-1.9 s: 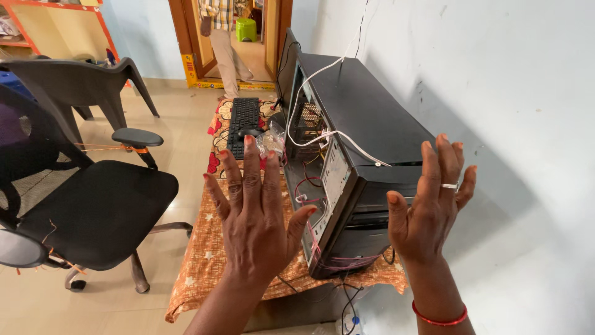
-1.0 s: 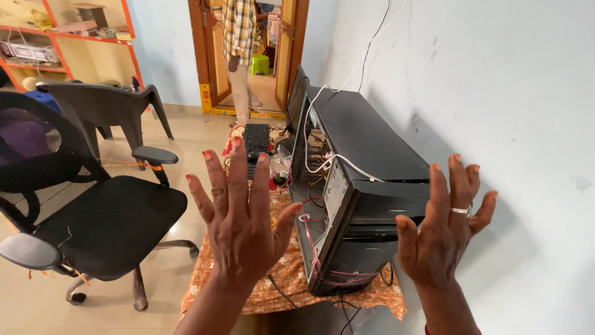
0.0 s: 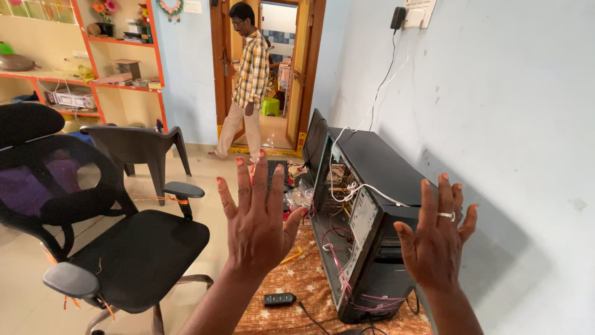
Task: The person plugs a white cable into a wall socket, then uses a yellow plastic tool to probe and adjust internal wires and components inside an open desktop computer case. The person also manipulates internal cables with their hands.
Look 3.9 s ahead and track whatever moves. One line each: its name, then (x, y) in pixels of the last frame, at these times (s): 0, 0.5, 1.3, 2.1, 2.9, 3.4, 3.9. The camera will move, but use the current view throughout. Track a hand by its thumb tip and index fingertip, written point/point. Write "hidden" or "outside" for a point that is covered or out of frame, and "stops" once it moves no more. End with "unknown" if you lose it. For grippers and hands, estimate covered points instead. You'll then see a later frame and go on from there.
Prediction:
left hand: (304, 208)/(277, 169) (285, 216)/(258, 172) (280, 227)/(252, 182) (280, 237)/(250, 195) (253, 216)/(230, 176) (242, 211)/(222, 173) (243, 204)/(226, 168)
right hand: (402, 220)/(426, 184) (381, 235)/(414, 195) (374, 241)/(409, 202) (379, 252)/(412, 210) (342, 237)/(384, 202) (321, 234)/(369, 201) (323, 222)/(370, 194)

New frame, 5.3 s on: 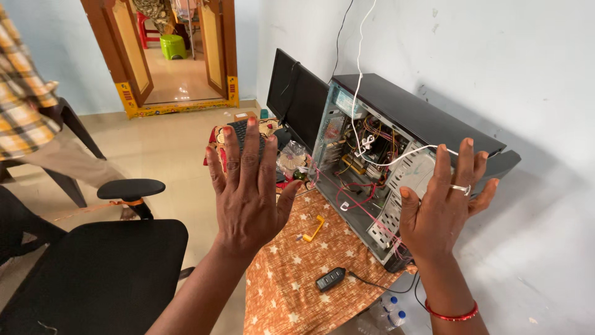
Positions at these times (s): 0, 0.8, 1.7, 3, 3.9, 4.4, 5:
left hand: (298, 180)/(270, 139) (274, 176)/(250, 132) (275, 147)/(259, 110) (260, 128)/(258, 93) (270, 120)/(272, 89) (261, 110)/(266, 83) (257, 112)/(264, 85)
right hand: (409, 186)/(444, 149) (364, 190)/(411, 157) (358, 176)/(400, 146) (330, 175)/(380, 158) (322, 170)/(370, 158) (306, 151)/(352, 142) (293, 152)/(335, 140)

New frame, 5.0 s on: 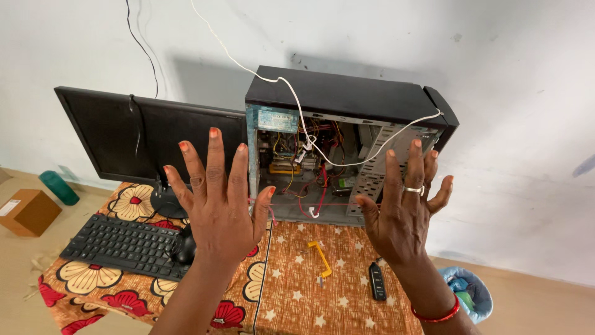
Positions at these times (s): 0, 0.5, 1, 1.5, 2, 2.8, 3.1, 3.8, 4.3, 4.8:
left hand: (270, 186)/(241, 146) (272, 217)/(244, 178) (256, 236)/(234, 198) (249, 241)/(232, 208) (246, 239)/(233, 208) (262, 257)/(251, 230) (266, 266)/(255, 241) (270, 271)/(260, 248) (276, 276)/(267, 252) (279, 273)/(269, 251)
right hand: (358, 195)/(391, 153) (365, 226)/(394, 182) (345, 239)/(373, 197) (321, 241)/(345, 207) (307, 247)/(329, 217) (303, 267)/(320, 239) (308, 276)/(324, 248) (307, 284)/(323, 262) stops

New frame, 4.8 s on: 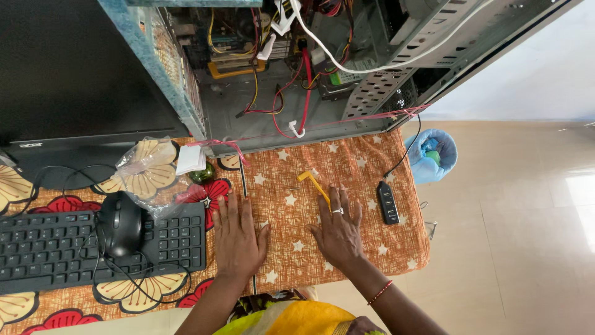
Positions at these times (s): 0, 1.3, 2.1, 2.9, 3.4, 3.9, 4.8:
yellow plastic tool: (319, 188) (319, 188) (299, 198) (317, 188) (352, 169) (359, 145) (361, 95)
left hand: (266, 225)/(244, 199) (274, 215)/(255, 188) (274, 212)/(280, 197) (291, 228)/(291, 214) (335, 211)/(343, 187) (350, 185)/(363, 158) (353, 104)/(338, 64)
right hand: (309, 224)/(322, 194) (306, 228)/(316, 197) (325, 232)/(315, 216) (357, 205)/(354, 198) (417, 187)/(424, 177) (435, 168)/(444, 149) (428, 104)/(432, 94)

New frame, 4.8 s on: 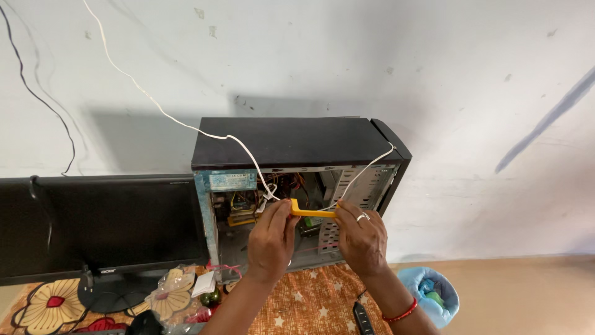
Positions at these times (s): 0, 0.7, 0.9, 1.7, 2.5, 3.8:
yellow plastic tool: (313, 213) (304, 198) (301, 196) (307, 186) (310, 196) (326, 206)
left hand: (296, 216)/(288, 202) (292, 208)/(282, 189) (295, 206)/(284, 185) (295, 210)/(301, 182) (297, 198)/(294, 177) (308, 208)/(309, 200)
right hand: (336, 215)/(336, 211) (319, 209)/(321, 200) (312, 208)/(314, 202) (309, 196)/(312, 192) (313, 205)/(319, 200) (341, 210)/(345, 193)

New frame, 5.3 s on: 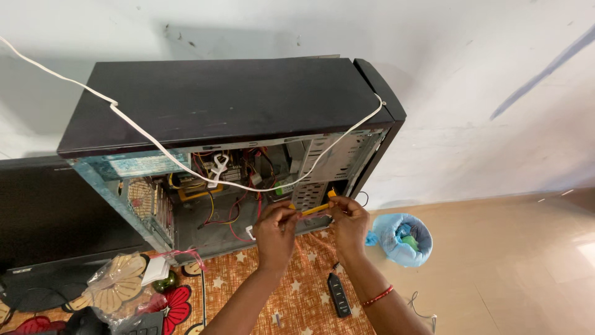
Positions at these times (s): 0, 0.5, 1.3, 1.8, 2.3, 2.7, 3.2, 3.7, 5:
yellow plastic tool: (315, 209) (304, 198) (295, 196) (304, 198) (304, 203) (305, 240) (300, 224) stops
left hand: (295, 215)/(293, 210) (286, 203)/(280, 198) (277, 198)/(272, 195) (287, 200)/(283, 195) (287, 205)/(283, 202) (289, 247)/(285, 244) (284, 227)/(282, 224) (280, 224)/(277, 218) (279, 226)/(278, 220)
right hand: (333, 206)/(331, 199) (324, 200)/(325, 191) (312, 193)/(312, 190) (327, 198)/(324, 193) (326, 199)/(326, 198) (324, 231)/(324, 230) (318, 219)/(318, 219) stops

